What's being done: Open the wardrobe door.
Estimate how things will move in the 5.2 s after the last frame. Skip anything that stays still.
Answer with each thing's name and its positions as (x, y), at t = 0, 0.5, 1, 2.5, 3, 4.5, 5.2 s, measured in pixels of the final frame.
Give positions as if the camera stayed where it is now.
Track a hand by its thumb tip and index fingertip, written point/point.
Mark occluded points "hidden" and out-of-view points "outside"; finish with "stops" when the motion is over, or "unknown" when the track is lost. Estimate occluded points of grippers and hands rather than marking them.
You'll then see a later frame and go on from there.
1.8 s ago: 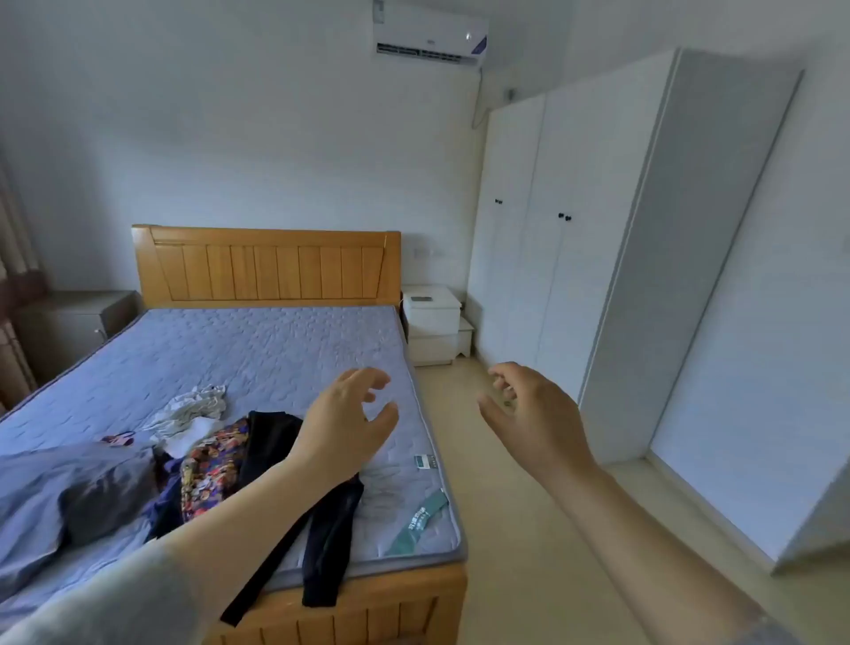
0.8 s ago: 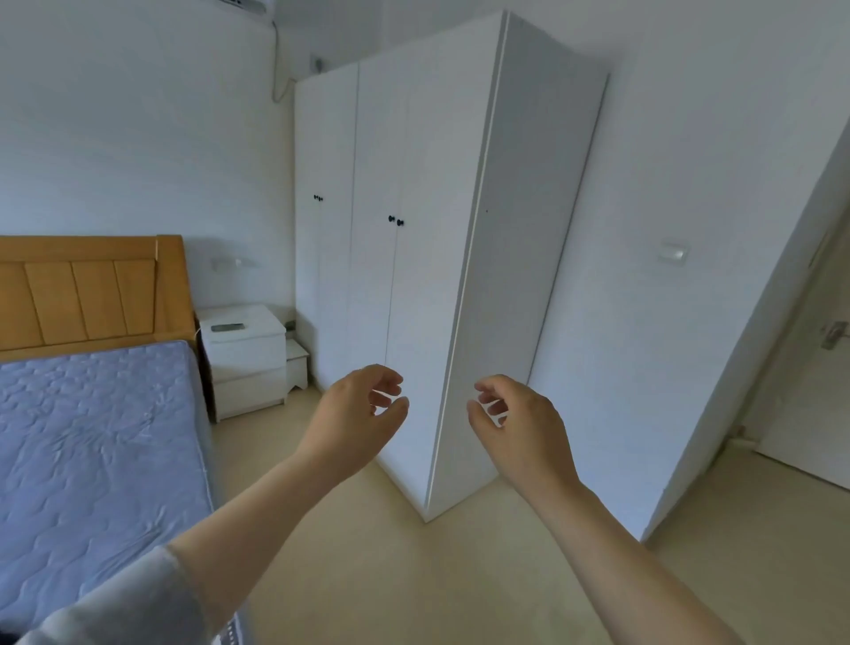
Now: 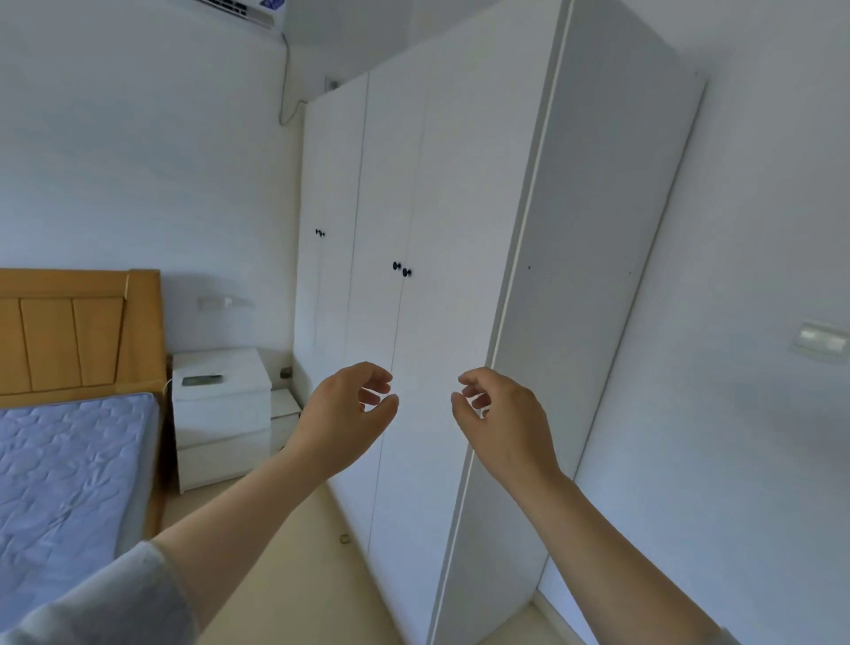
white wardrobe door with black knob: (454, 306) (454, 306) (454, 306) (481, 277) (464, 268) (453, 274) (415, 284)
left hand: (391, 396)/(394, 384) (372, 317)/(374, 311) (365, 287)/(367, 282) (391, 268)/(398, 258) (390, 269)/(399, 258) (363, 247)/(367, 243) (357, 282)/(364, 280)
right hand: (456, 392)/(458, 380) (417, 309)/(418, 304) (399, 279)/(401, 276) (398, 272)/(402, 267) (385, 272)/(389, 268) (368, 294)/(386, 278) (330, 303)/(348, 284)

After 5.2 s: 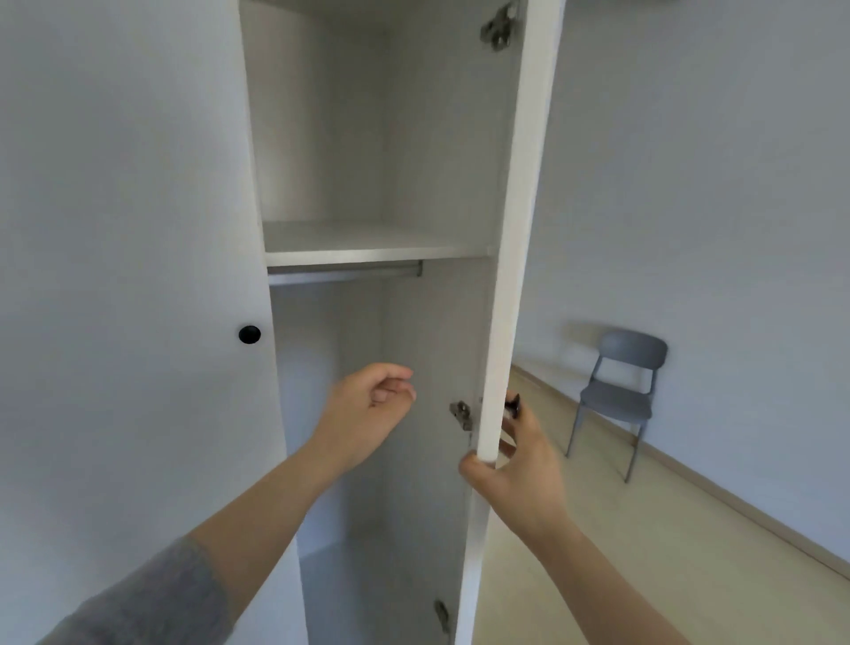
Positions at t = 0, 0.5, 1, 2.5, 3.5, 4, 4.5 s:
white wardrobe door with black knob: (502, 319) (586, 329) (600, 328) (511, 307) stops
white wardrobe door with black knob: (133, 319) (133, 319) (133, 319) (133, 319) (133, 315) (124, 327) (75, 363)
left hand: (408, 391)/(411, 377) (530, 411)/(536, 397) (595, 414)/(601, 403) (256, 344)/(251, 330) (251, 390)/(248, 369) (157, 460)/(151, 429) (33, 573)/outside
right hand: (469, 459)/(479, 393) (644, 455)/(668, 467) (696, 433)/(711, 446) (346, 345)/(339, 336) (268, 311)/(242, 311) (261, 327)/(241, 314) (188, 409)/(173, 366)

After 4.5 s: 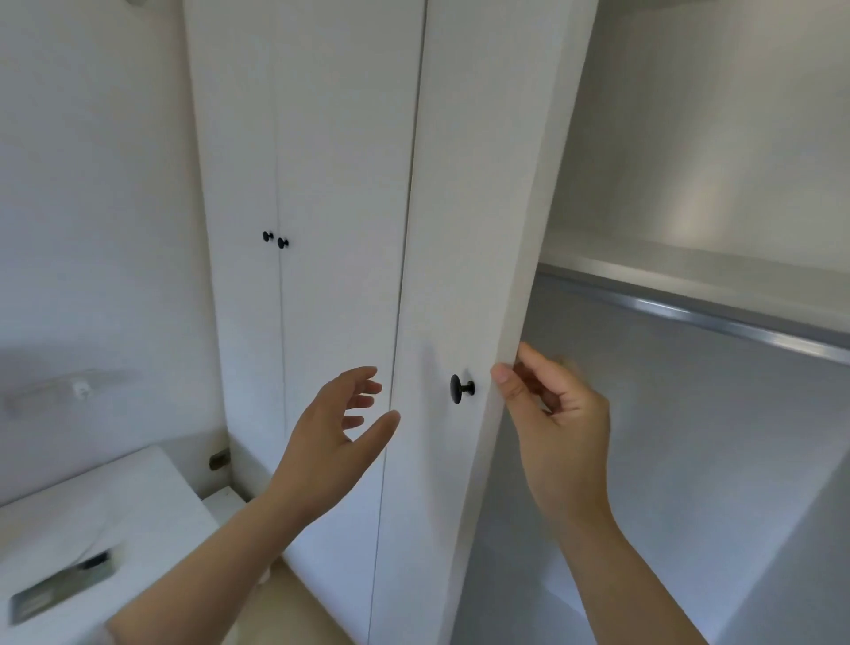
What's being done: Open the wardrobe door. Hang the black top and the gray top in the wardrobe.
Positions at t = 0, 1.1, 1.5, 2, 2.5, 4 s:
white wardrobe door with black knob: (465, 306) (294, 257) (293, 268) (287, 307) stops
left hand: (391, 412)/(379, 369) (94, 419)/(75, 377) (58, 430)/(37, 386) (149, 446)/(149, 410) (488, 393)/(494, 361) unknown
right hand: (499, 372)/(506, 334) (162, 307)/(187, 310) (154, 298)/(165, 305) (261, 375)/(258, 365) (608, 394)/(613, 380) unknown

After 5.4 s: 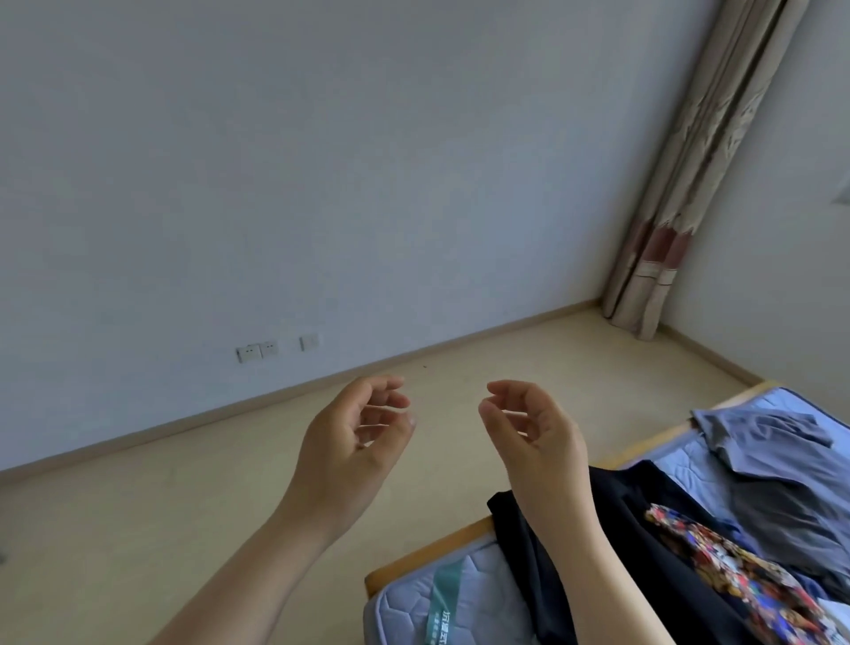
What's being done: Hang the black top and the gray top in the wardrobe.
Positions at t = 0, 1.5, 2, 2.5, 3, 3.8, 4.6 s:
left hand: (411, 415)/(410, 389) (528, 276)/(538, 266) (608, 292)/(622, 281) (667, 315)/(681, 308) (762, 354)/(782, 350) outside outside
right hand: (486, 403)/(487, 392) (558, 314)/(564, 309) (619, 332)/(622, 326) (662, 359)/(670, 354) (756, 410)/(766, 406) outside outside

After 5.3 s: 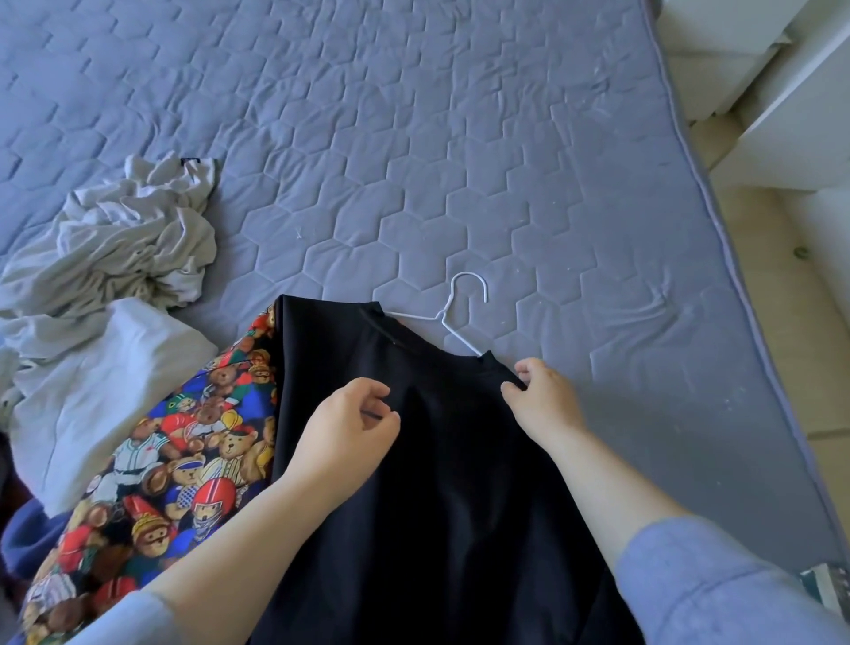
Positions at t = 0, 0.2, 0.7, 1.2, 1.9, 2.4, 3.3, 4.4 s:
black top with patterned sleeve on white hanger: (432, 492) (428, 497) (438, 513) outside hidden hidden hidden hidden
left hand: (394, 413)/(392, 391) (393, 426)/(390, 403) (383, 444)/(384, 416) (238, 624)/(245, 546) unknown
right hand: (508, 381)/(517, 366) (497, 383)/(508, 362) (492, 378)/(507, 402) (513, 558)/outside unknown

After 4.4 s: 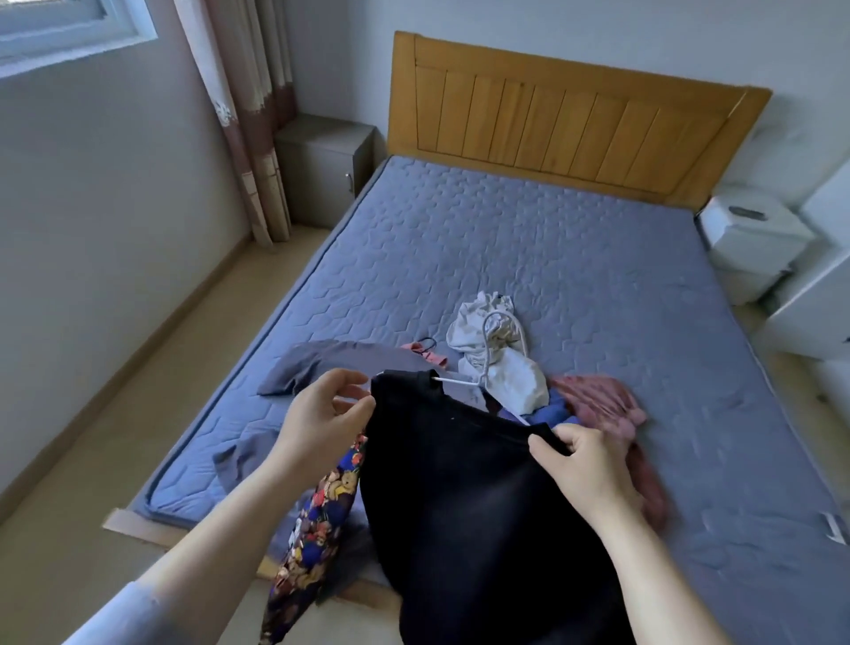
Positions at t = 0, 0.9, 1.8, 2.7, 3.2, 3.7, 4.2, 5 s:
black top with patterned sleeve on white hanger: (478, 532) (446, 440) (460, 438) (457, 436) (459, 437) (460, 431) (441, 452) outside
gray top on purple hanger: (319, 370) (319, 370) (319, 370) (338, 378) (340, 382) (341, 378) (332, 371) (347, 467)
left hand: (366, 397)/(371, 382) (393, 341)/(397, 334) (425, 357)/(425, 355) (442, 368)/(427, 376) (446, 374)/(425, 371) (438, 361)/(423, 361) (404, 359)/(396, 357) (366, 427)/(358, 415)
right hand: (534, 437)/(563, 466) (486, 386)/(506, 402) (502, 394)/(509, 399) (494, 407)/(500, 410) (494, 408)/(500, 410) (499, 403)/(504, 404) (477, 416)/(486, 416) (526, 597)/(551, 617)

